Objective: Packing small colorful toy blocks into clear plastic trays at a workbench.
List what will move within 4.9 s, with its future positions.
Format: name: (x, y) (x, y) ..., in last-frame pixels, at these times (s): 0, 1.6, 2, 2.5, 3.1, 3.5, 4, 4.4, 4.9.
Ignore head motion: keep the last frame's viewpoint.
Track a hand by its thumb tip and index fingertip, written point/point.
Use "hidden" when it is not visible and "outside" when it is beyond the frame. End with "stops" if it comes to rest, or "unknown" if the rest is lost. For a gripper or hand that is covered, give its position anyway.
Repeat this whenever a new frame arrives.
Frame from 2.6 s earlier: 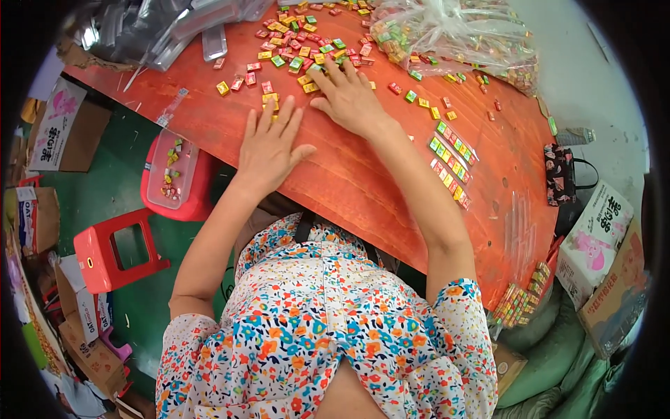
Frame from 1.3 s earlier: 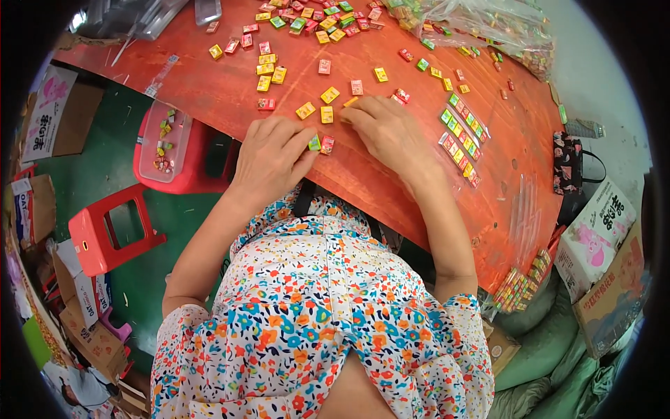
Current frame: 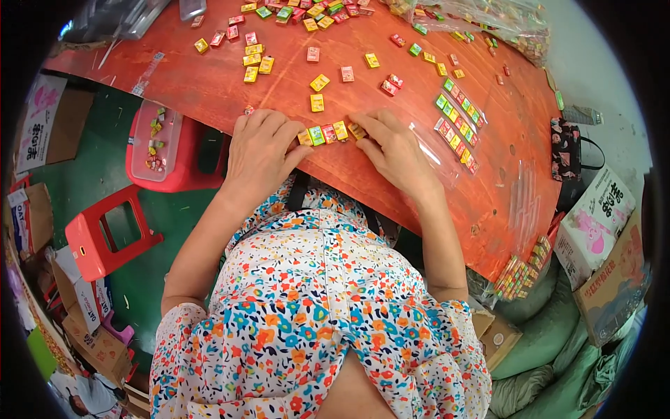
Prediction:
clear plastic tray: (429, 153) (429, 153) (429, 153) (429, 153) (429, 153) (429, 153) (429, 153) (429, 153) (455, 144)
yellow toy block: (305, 138) (304, 140) (304, 140) (304, 140) (304, 140) (304, 140) (304, 140) (304, 140) (437, 121)
green toy block: (316, 135) (316, 135) (316, 135) (319, 137) (408, 142) (415, 145) (414, 145) (414, 145) (440, 129)
red toy block: (329, 133) (329, 133) (329, 133) (329, 134) (414, 145) (420, 150) (421, 151) (421, 151) (446, 136)
yellow toy block: (340, 130) (341, 134) (341, 134) (342, 132) (425, 151) (429, 157) (428, 157) (428, 157) (451, 143)
yellow toy block: (356, 130) (353, 131) (353, 131) (353, 131) (432, 157) (435, 164) (432, 162) (430, 161) (457, 151)
pink toy block: (347, 74) (359, 131) (363, 130) (360, 130) (409, 153) (437, 167) (437, 167) (437, 167) (462, 159)
red toy block: (388, 88) (388, 88) (383, 105) (374, 130) (422, 157) (447, 174) (446, 173) (445, 173) (467, 165)
left hand: (304, 149)/(299, 131) (296, 72)/(290, 65) (294, 105)/(288, 85) (322, 151)/(318, 121) (404, 150)/(410, 136) (396, 170)/(425, 127) (386, 198)/(417, 142) (396, 146)/(397, 111) (432, 124)/(427, 107)
right hand: (360, 138)/(355, 116) (366, 135)/(360, 111) (399, 99)/(382, 80) (367, 142)/(365, 117) (434, 168)/(441, 150) (433, 178)/(448, 157) (402, 185)/(437, 150) (455, 177)/(472, 166) (467, 164)/(474, 160)

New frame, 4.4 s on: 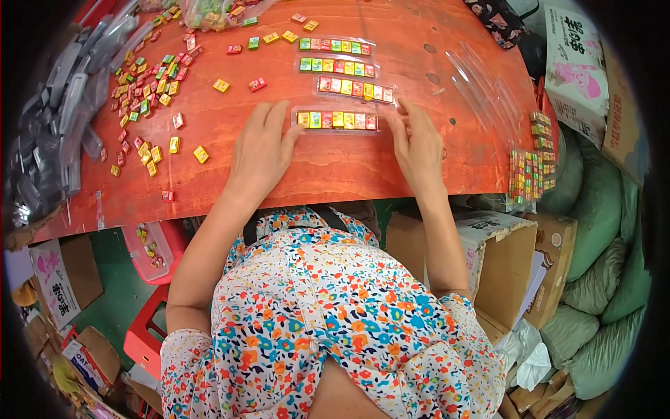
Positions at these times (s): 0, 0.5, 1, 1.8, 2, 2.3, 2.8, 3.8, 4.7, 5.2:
clear plastic tray: (337, 120) (355, 89) (348, 85) (339, 88) (340, 95) (338, 62) (337, 72) (384, 66) (499, 173) (512, 178)
clear tray of mostly red and yellow blocks: (355, 89) (355, 89) (355, 89) (339, 94) (340, 100) (338, 68) (337, 76) (385, 70) hidden hidden
clear tray of mostly green and yellow blocks: (337, 67) (337, 67) (337, 67) (337, 67) (337, 67) (337, 67) (337, 80) (387, 74) hidden hidden
clear tray of mixed color blocks: (335, 46) (335, 46) (335, 46) (335, 46) (335, 46) (335, 46) (335, 46) (379, 77) hidden hidden
yellow toy block: (304, 119) (323, 83) (317, 83) (308, 84) hidden hidden hidden hidden hidden hidden
green toy block: (315, 119) (336, 86) (331, 85) (319, 86) hidden hidden hidden hidden hidden hidden
red toy block: (327, 119) (347, 87) (342, 86) (329, 88) hidden hidden hidden hidden hidden hidden
yellow toy block: (338, 119) (358, 89) (353, 87) (341, 90) hidden hidden hidden hidden hidden hidden
yellow toy block: (349, 120) (370, 92) (365, 90) (352, 93) hidden hidden hidden hidden hidden hidden
pink toy block: (360, 122) (381, 96) (377, 93) (362, 95) hidden hidden hidden hidden hidden hidden
red toy block: (372, 122) (390, 98) hidden hidden hidden hidden hidden hidden hidden hidden
left hand: (304, 132)/(284, 102) (325, 87)/(312, 76) (322, 90)/(309, 88) (306, 84)/(291, 75) (309, 87)/(296, 90) (304, 59)/(292, 60) (310, 64)/(294, 65) (344, 70)/(360, 45) (398, 178)/(418, 146) unknown
right hand: (384, 118)/(394, 95) (391, 97)/(401, 87) (378, 90)/(386, 81) (370, 97)/(383, 84) (370, 99)/(380, 88) (370, 66)/(382, 57) (361, 72)/(372, 64) (382, 68)/(375, 74) (507, 193)/(500, 189) (482, 170)/(480, 168)

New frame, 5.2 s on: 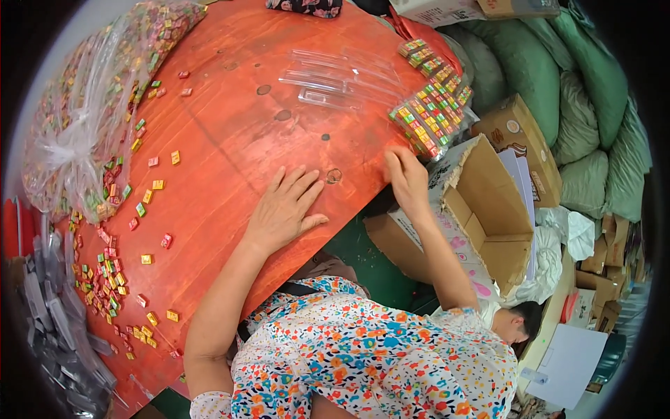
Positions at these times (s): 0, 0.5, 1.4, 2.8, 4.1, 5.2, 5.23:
bunch of empty clear plastic trays: (333, 81) (333, 78) (232, 174) (222, 180) stops
right hand: (387, 151)/(386, 148) (299, 73)/(311, 52) (204, 184)/(189, 153) (126, 296)/(112, 291) (209, 282)/(198, 276) (234, 268)/(217, 258) (235, 269)/(218, 259)

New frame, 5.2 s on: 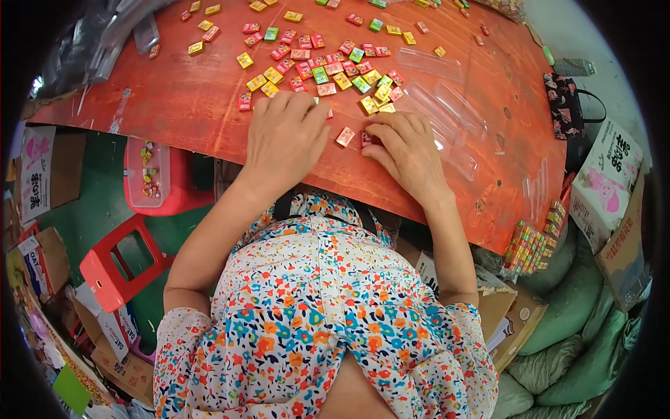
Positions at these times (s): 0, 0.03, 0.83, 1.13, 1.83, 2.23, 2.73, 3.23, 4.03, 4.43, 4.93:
red toy block: (366, 138) (365, 139) (358, 143) (356, 143) (356, 143) (356, 143) (356, 143) (356, 143) (356, 143) (357, 150) (359, 150)
yellow toy block: hidden hidden hidden hidden hidden (385, 110) (385, 110) (382, 109) (380, 145) stops
green toy block: (308, 102) (308, 102) (308, 102) (308, 102) hidden hidden hidden hidden (333, 140) stops
yellow toy block: hidden hidden hidden hidden hidden (367, 104) (367, 104) (367, 105) hidden hidden (320, 143)
yellow toy block: hidden hidden hidden hidden hidden hidden hidden hidden (348, 81) (348, 81) (330, 105)
left hand: (325, 127)/(323, 116) (323, 125)/(321, 113) (317, 113)/(311, 97) (320, 137)/(312, 119) (314, 102)/(305, 97) (323, 124)/(314, 121) (337, 133)/(331, 131) (364, 103)/(359, 96) (332, 151)/(334, 122) (341, 158)/(340, 134) (348, 87)/(341, 76)
right hand: (366, 151)/(371, 129) (365, 152)/(369, 130) (361, 153)/(363, 130) (367, 118)/(366, 100) (365, 99)/(360, 84) (376, 138)/(376, 132) (366, 152)/(370, 130) (385, 113)/(398, 98) (378, 156)/(380, 126) (368, 159)/(365, 131) (367, 83)/(366, 68)

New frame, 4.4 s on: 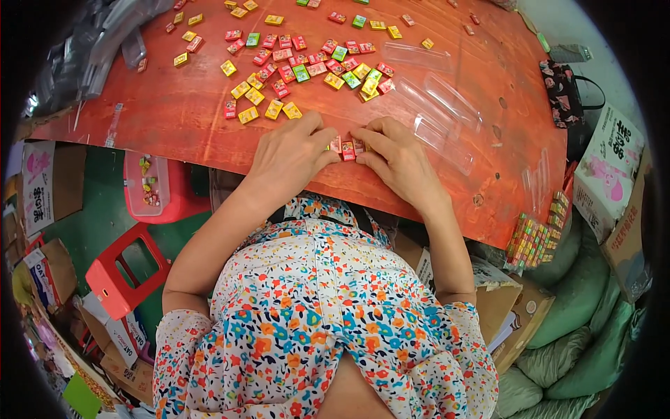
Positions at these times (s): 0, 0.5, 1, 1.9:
yellow toy block: (334, 81) (317, 107) (297, 139) (297, 147)
green toy block: (352, 80) (348, 77) (349, 82) (381, 111)
left hand: (332, 159)/(330, 135) (335, 87)/(328, 76) (290, 143)/(292, 130) (307, 161)/(304, 125)
right hand: (360, 158)/(355, 130) (355, 81)/(353, 67) (356, 85)/(351, 72) (381, 117)/(381, 99)

